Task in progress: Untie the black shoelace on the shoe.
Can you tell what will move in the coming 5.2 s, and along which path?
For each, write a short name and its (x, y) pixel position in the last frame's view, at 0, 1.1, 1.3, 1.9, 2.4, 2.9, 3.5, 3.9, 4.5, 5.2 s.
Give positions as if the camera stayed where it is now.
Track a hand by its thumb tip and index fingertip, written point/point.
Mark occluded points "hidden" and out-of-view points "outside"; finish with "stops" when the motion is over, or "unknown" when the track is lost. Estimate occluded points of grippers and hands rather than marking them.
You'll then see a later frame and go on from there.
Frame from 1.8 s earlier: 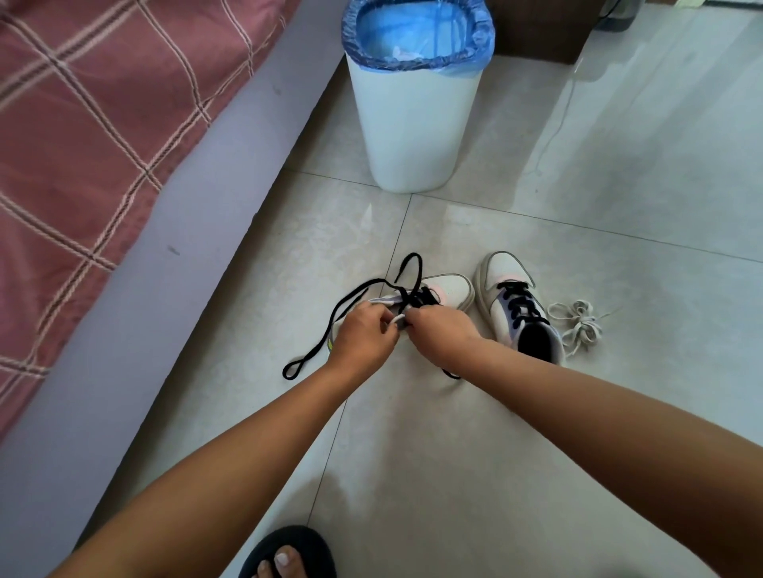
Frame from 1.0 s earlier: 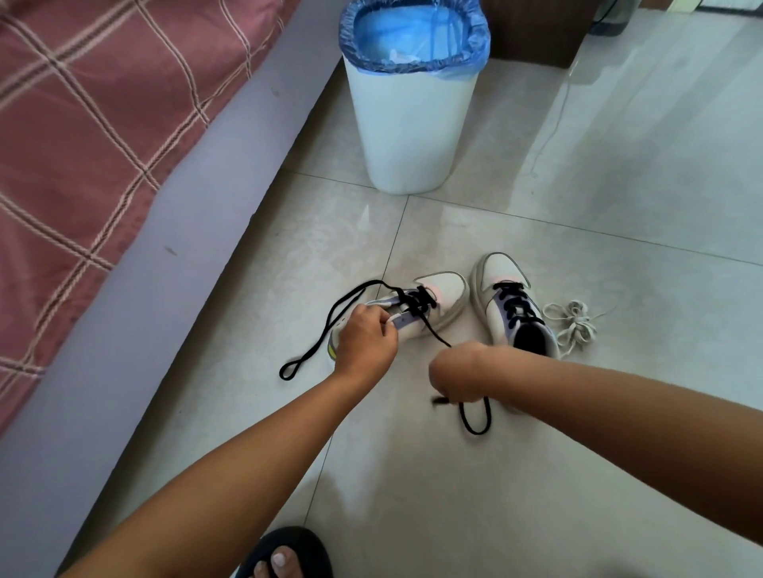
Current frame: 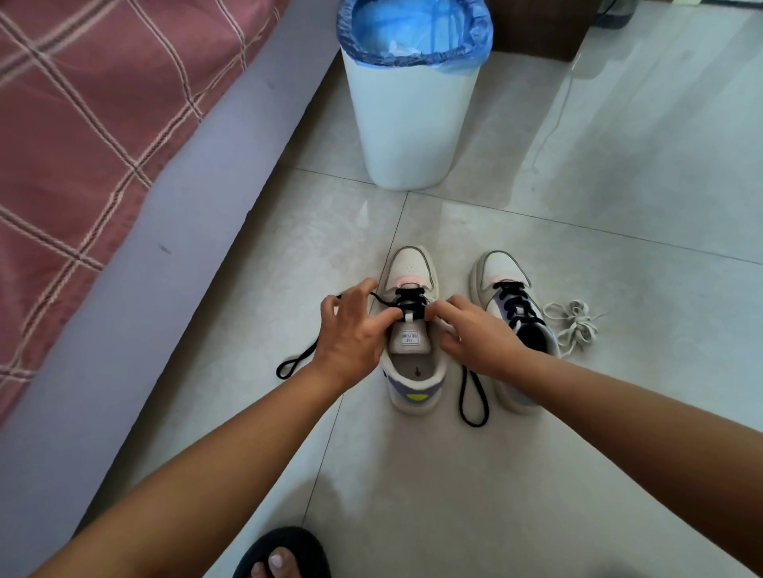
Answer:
white sneaker with purple panels: (411, 330) (421, 354) (418, 360) (409, 358) (410, 362) (415, 361) (406, 361) stops
black shoelace: (409, 303) (416, 317) (414, 322) (415, 328) (416, 328) (433, 324) (413, 326) stops
left hand: (374, 327)/(390, 315) (404, 356)/(409, 335) (413, 348)/(412, 341) (398, 332)/(395, 345) (381, 334)/(384, 336) (420, 323)/(416, 309) (389, 329)/(386, 322) (387, 336)/(383, 344) stops
right hand: (442, 332)/(427, 314) (431, 341)/(428, 328) (421, 312)/(418, 330) (444, 312)/(445, 329) (433, 319)/(433, 325) (429, 310)/(427, 322) (430, 325)/(427, 312) (444, 313)/(440, 318) (431, 320)/(426, 306) (442, 314)/(437, 304)

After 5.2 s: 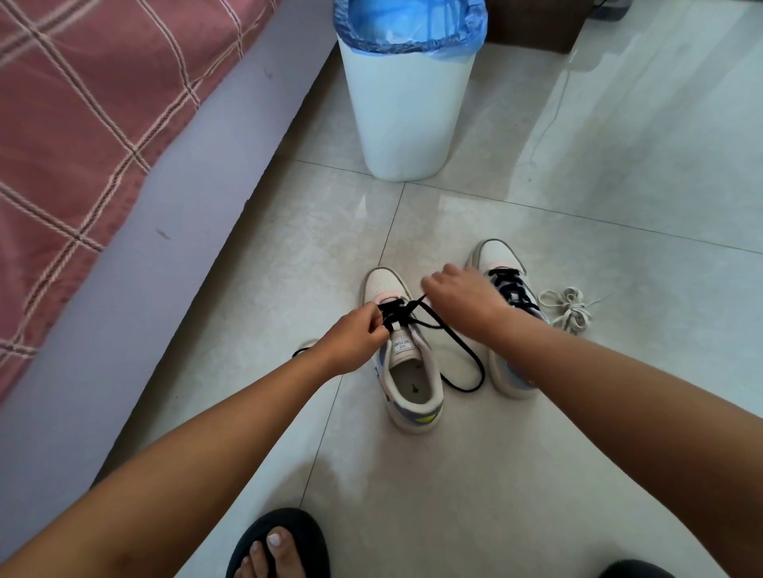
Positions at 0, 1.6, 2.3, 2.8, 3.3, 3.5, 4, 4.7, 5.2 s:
white sneaker with purple panels: (403, 348) (404, 345) (403, 343) (416, 344) (417, 343) (414, 341) (399, 341) (404, 316) (415, 310)
black shoelace: (409, 312) (435, 307) (398, 310) (412, 309) (415, 312) (414, 312) (393, 303) (413, 285) (413, 268)
left hand: (385, 327)/(377, 331) (384, 325)/(375, 326) (383, 307)/(383, 315) (404, 302)/(392, 306) (405, 303)/(417, 303) (392, 304)/(410, 303) (377, 300)/(385, 286) (401, 265)/(403, 269) (390, 271)/(403, 293)
right hand: (438, 300)/(434, 291) (623, 206)/(613, 214) (413, 325)/(416, 313) (420, 329)/(426, 317) (422, 327)/(425, 316) (417, 317)/(412, 305) (394, 275)/(388, 280) (384, 255)/(371, 241) (395, 177)/(404, 235)

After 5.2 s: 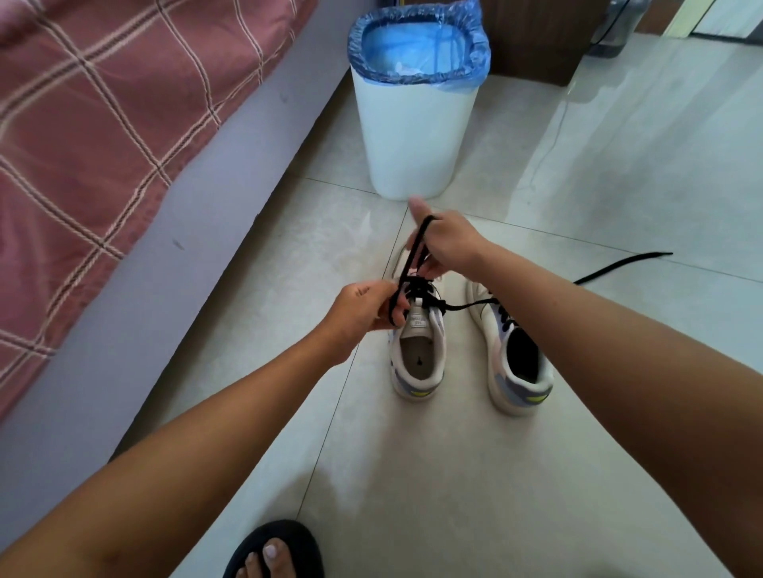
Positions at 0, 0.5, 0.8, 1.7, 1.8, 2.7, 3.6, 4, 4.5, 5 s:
white sneaker with purple panels: (417, 324) (403, 345) (407, 332) (414, 322) (414, 325) (413, 329) (416, 327) (417, 342) (418, 338) (409, 339)
black shoelace: (416, 284) (395, 302) (395, 294) (397, 332) (400, 336) (404, 340) (407, 337) (414, 350) (439, 343) (410, 303)
left hand: (394, 286)/(406, 308) (373, 313)/(383, 304) (394, 356)/(399, 297) (401, 361)/(368, 342) (400, 361)/(367, 344) (396, 373)/(367, 327) (399, 361)/(372, 320) (413, 360)/(387, 337) (414, 371)/(404, 355) (396, 346)/(395, 343)
right hand: (402, 198)/(408, 252) (396, 176)/(383, 253) (360, 215)/(367, 275) (425, 434)/(437, 435) (428, 439)/(458, 445) (476, 523)/(498, 520) (473, 454)/(469, 443) (421, 350)/(421, 335) (433, 341)/(434, 333) (460, 273)/(451, 248)

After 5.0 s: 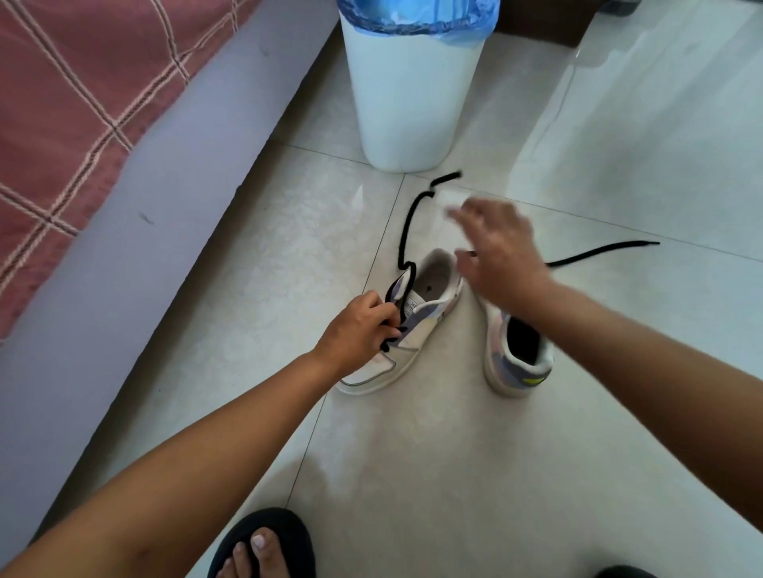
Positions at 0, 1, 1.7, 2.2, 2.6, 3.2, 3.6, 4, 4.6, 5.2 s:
white sneaker with purple panels: (403, 322) (407, 318) (407, 317) (411, 313) (411, 313) (413, 313) (412, 312) (412, 311) (412, 310) (397, 344)
black shoelace: (405, 284) (424, 276) (434, 280) (413, 291) (427, 284) (435, 285) (392, 302) (407, 291) (387, 302) (414, 306)
left hand: (390, 328)/(388, 326) (387, 323)/(387, 328) (387, 321)/(391, 322) (386, 323)/(371, 313) (363, 331)/(371, 325) (378, 337)/(386, 329) (293, 332)/(309, 324) (371, 349)/(368, 329) (307, 327)/(319, 329) (396, 337)/(381, 325)
right hand: (459, 252)/(450, 224) (419, 321)/(435, 318) (422, 322)/(436, 318) (425, 320)/(439, 316) (425, 317)/(438, 311) (427, 319)/(442, 321) (426, 304)/(435, 295) (430, 319)/(445, 320) (426, 303)/(436, 296) (450, 324)/(447, 300)

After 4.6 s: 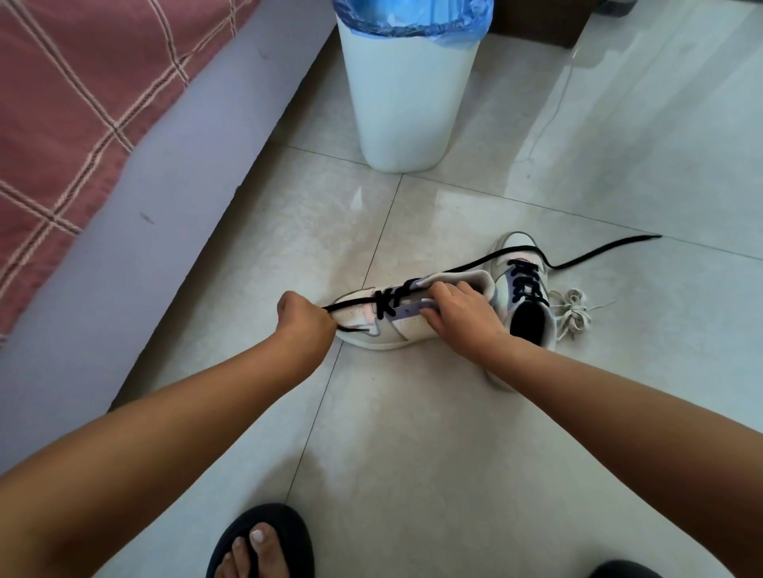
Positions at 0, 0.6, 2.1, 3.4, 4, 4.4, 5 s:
white sneaker with purple panels: (409, 309) (394, 342) (387, 339) (390, 336) (385, 329) stops
black shoelace: (384, 300) (410, 304) (405, 316) (416, 320) (410, 312) stops
left hand: (305, 326)/(317, 328) (393, 335)/(378, 323) (391, 364)/(370, 357) (385, 351)/(368, 341) (383, 352)/(367, 341) (380, 349)/(364, 340) (375, 339)/(359, 333)
right hand: (422, 301)/(433, 294) (447, 322)/(443, 299) (414, 335)/(413, 348) (425, 344)/(417, 338) (412, 338)/(418, 329) (437, 375)/(438, 375) (432, 394)/(440, 389)

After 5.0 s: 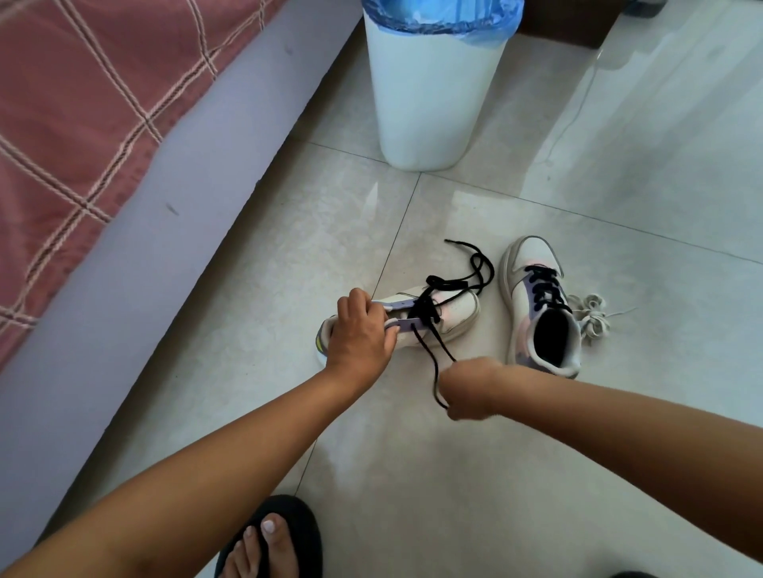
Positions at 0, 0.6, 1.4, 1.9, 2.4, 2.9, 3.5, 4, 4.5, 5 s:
white sneaker with purple panels: (398, 323) (398, 323) (398, 320) (393, 312) (399, 320) (409, 339) (396, 346) stops
black shoelace: (427, 312) (424, 316) (428, 316) (421, 299) (424, 305) (425, 306) (416, 275) (414, 267) (416, 308) (413, 311)
left hand: (391, 337)/(375, 330) (391, 334)/(375, 327) (391, 325)/(375, 321) (389, 312)/(372, 308) (412, 325)/(396, 325) (402, 340)/(390, 315) (393, 356)/(375, 326) (407, 307)/(401, 289) (403, 323)/(395, 302) (389, 299)/(381, 306)
right hand: (447, 395)/(454, 390) (443, 398)/(448, 391) (460, 488)/(460, 481) (412, 318)/(419, 324) (441, 321)/(452, 310) (440, 328)/(441, 312) (470, 176)/(461, 161) (417, 332)/(415, 326) (431, 293)/(429, 299) (399, 368)/(419, 356)

